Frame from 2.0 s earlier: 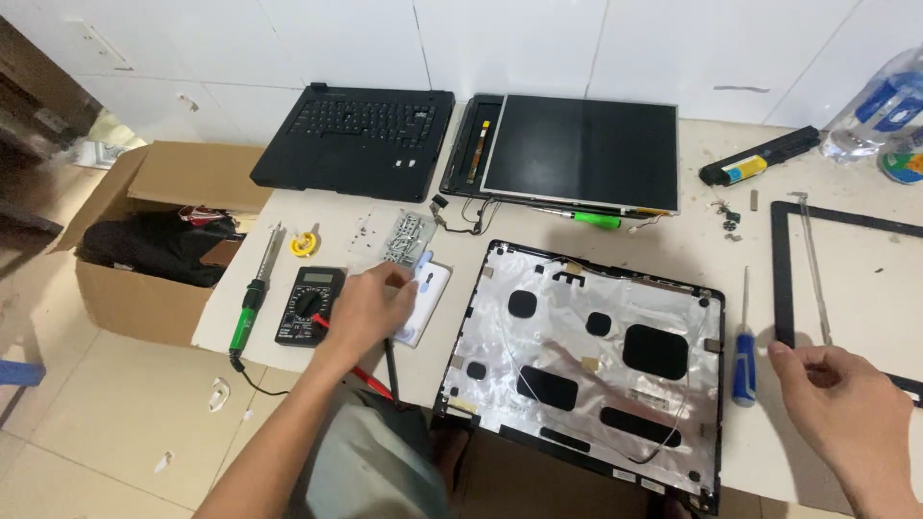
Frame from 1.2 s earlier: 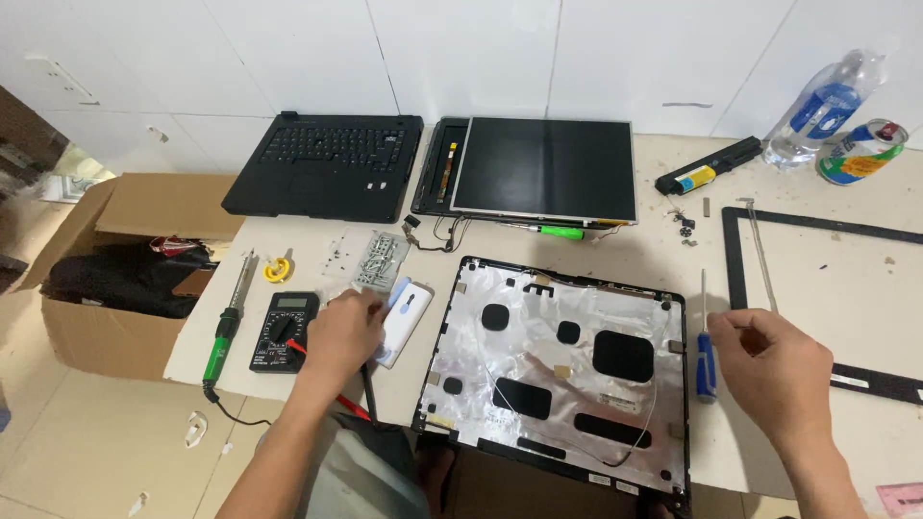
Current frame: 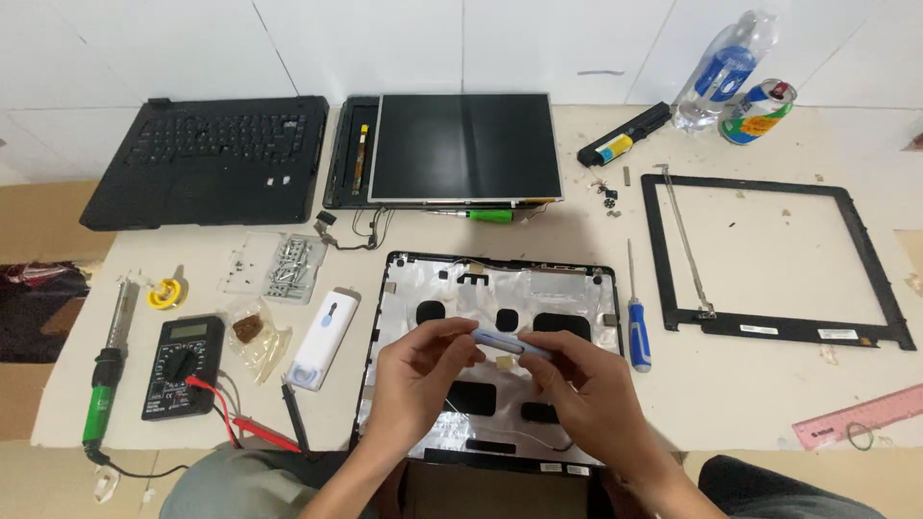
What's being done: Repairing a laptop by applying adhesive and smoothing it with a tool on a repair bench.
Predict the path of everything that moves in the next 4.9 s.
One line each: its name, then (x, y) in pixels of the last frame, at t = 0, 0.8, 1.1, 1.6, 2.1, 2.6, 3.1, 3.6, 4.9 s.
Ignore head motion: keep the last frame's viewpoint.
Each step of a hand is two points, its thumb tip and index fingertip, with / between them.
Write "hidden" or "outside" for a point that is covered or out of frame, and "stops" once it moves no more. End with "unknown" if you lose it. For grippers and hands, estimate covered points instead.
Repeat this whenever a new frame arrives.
light blue pen-shaped tool: (505, 343) (495, 372) (499, 383) (544, 345) (543, 371) (521, 369) (511, 361) (506, 357) (520, 344)
left hand: (468, 341)/(478, 326) (477, 366)/(474, 345) (470, 374)/(485, 372) (471, 359)/(476, 327) (495, 387)/(496, 348) (500, 380)/(498, 344) (498, 376)/(491, 345) (495, 376)/(491, 349) (487, 379)/(485, 342)
right hand: (527, 363)/(517, 338) (509, 400)/(509, 379) (527, 404)/(520, 390) (564, 354)/(555, 336) (541, 386)/(555, 392) (519, 388)/(534, 388) (509, 374)/(524, 382) (506, 371)/(520, 378) (520, 355)/(525, 348)

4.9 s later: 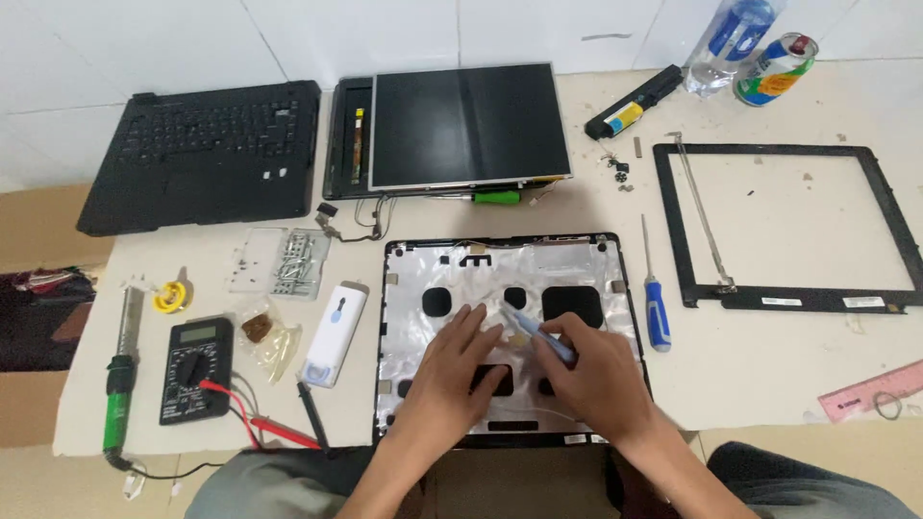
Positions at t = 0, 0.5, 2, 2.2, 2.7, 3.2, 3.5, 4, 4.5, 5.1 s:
light blue pen-shaped tool: (535, 332) (478, 315) (437, 407) (436, 408) (438, 415) (439, 422) (420, 431) (416, 417) (440, 444) (466, 403)
left hand: (504, 369)/(499, 331) (386, 341)/(390, 314) (377, 360)/(393, 328) (385, 358)/(394, 333) (392, 367)/(401, 346) (389, 368)/(398, 341) (389, 367)/(397, 340) (388, 371)/(397, 342) (389, 370)/(400, 346) (396, 403)/(411, 379)
right hand: (537, 344)/(541, 336) (477, 326)/(490, 326) (447, 413)/(441, 405) (448, 412)/(464, 418) (439, 421)/(434, 415) (441, 429)/(447, 427) (427, 433)/(430, 434) (414, 426)/(410, 415) (437, 456)/(430, 445) (464, 413)/(458, 398)

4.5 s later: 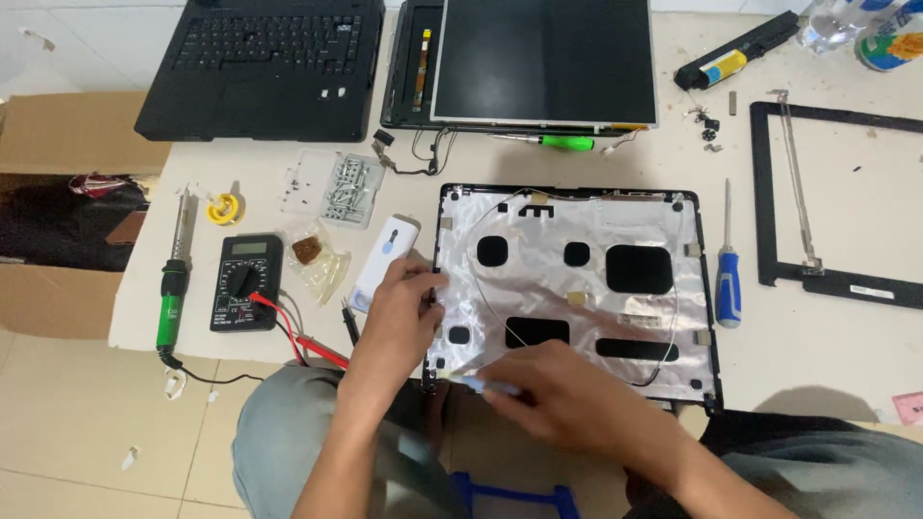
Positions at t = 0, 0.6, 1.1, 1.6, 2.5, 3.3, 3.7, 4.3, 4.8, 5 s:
light blue pen-shaped tool: (487, 385) (517, 349) (508, 330) (520, 371) (573, 371) (626, 376) (627, 378) (651, 383) (568, 397) (597, 395)
left hand: (434, 308)/(447, 286) (441, 341)/(458, 320) (440, 339)/(457, 328) (454, 333)/(459, 311) (486, 355)/(468, 300) (489, 358)/(507, 344) (524, 357)/(524, 336) (520, 348)/(529, 336) (511, 353)/(527, 337) (511, 352)/(530, 336)
right hand: (485, 396)/(476, 386) (515, 358)/(508, 344) (519, 343)/(511, 332) (531, 384)/(513, 366) (576, 386)/(566, 377) (623, 384)/(606, 357) (622, 384)/(603, 361) (637, 389)/(621, 373) (568, 409)/(557, 393) (612, 405)/(596, 389)

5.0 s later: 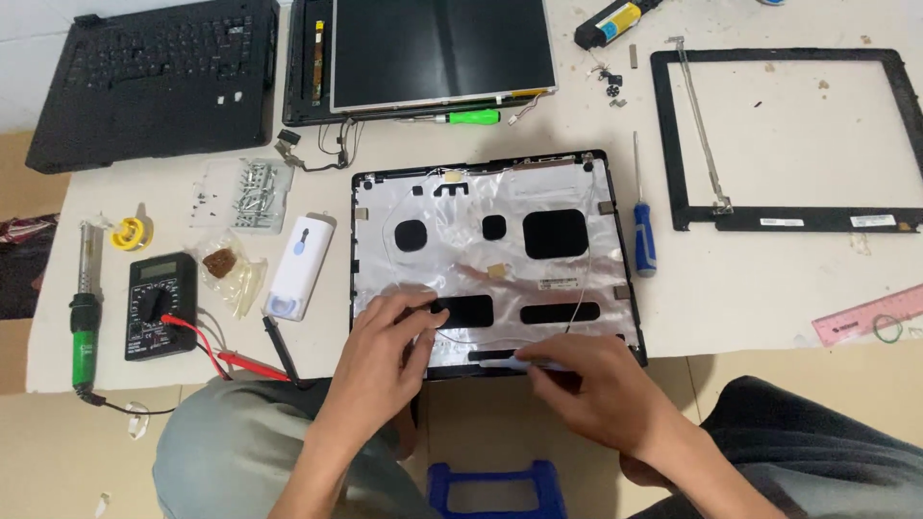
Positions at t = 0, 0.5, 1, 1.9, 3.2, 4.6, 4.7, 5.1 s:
light blue pen-shaped tool: (519, 363) (573, 358) (573, 371) (687, 363) (669, 342) (626, 237) (592, 246) (545, 242)
left hand: (430, 334)/(448, 315) (485, 340)/(445, 318) (486, 340)/(442, 317) (486, 341)/(444, 321) (509, 390)/(460, 289) stops
right hand: (533, 371)/(519, 357) (566, 359)/(565, 361) (561, 373)/(560, 376) (668, 360)/(671, 365) (650, 343)/(641, 341) (610, 249)/(619, 270) (582, 259)/(577, 274) (528, 254)/(544, 274)

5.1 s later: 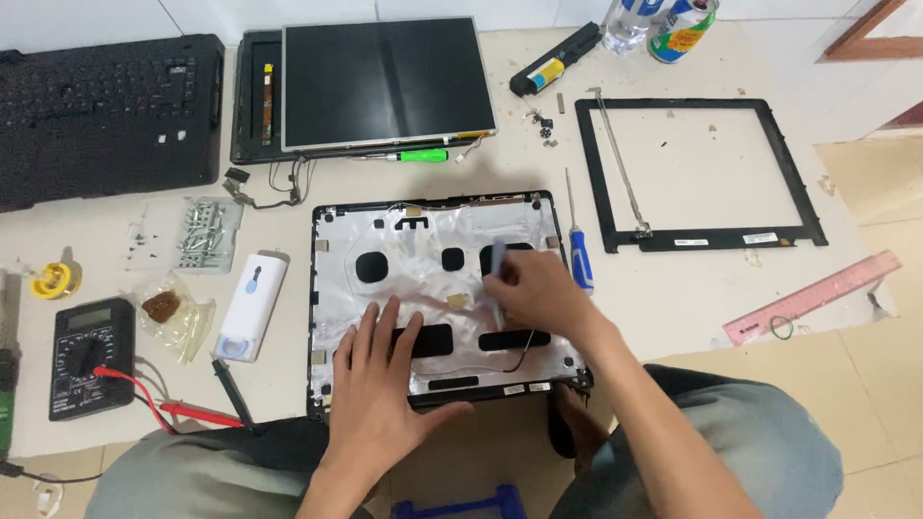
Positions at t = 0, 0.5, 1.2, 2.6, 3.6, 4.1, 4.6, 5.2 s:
light blue pen-shaped tool: (498, 268) (505, 262) (493, 357) (511, 300) (563, 320) (574, 286) (548, 250) (534, 221)
left hand: (472, 406)/(418, 315) (471, 407)/(415, 313) (457, 378)/(459, 394) (464, 381)/(458, 345) (464, 381)/(462, 336) stops
right hand: (483, 280)/(499, 298) (502, 277)/(507, 298) (472, 369)/(466, 366) (514, 303)/(516, 303) (551, 322)/(559, 336) (573, 291)/(577, 300) (541, 256)/(551, 269) (536, 230)/(543, 243)

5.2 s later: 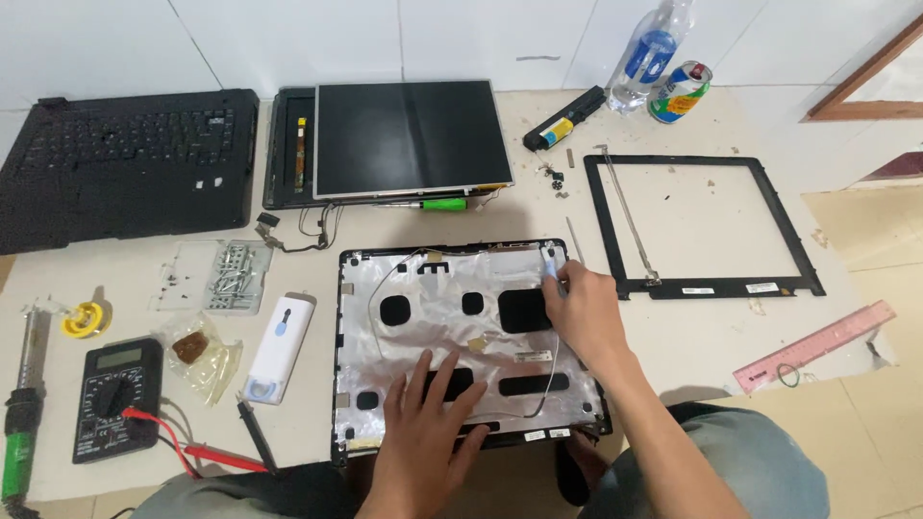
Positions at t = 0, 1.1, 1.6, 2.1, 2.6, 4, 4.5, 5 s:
light blue pen-shaped tool: (551, 270) (464, 288) (454, 296) (448, 302) (437, 295) (412, 297) (422, 297) (431, 289)
right hand: (553, 278)/(559, 290) (463, 296)/(480, 312) (452, 303)/(468, 316) (445, 310)/(463, 326) (435, 301)/(451, 313) (410, 306)/(429, 322) (428, 296)/(438, 302) (450, 302)/(445, 288)

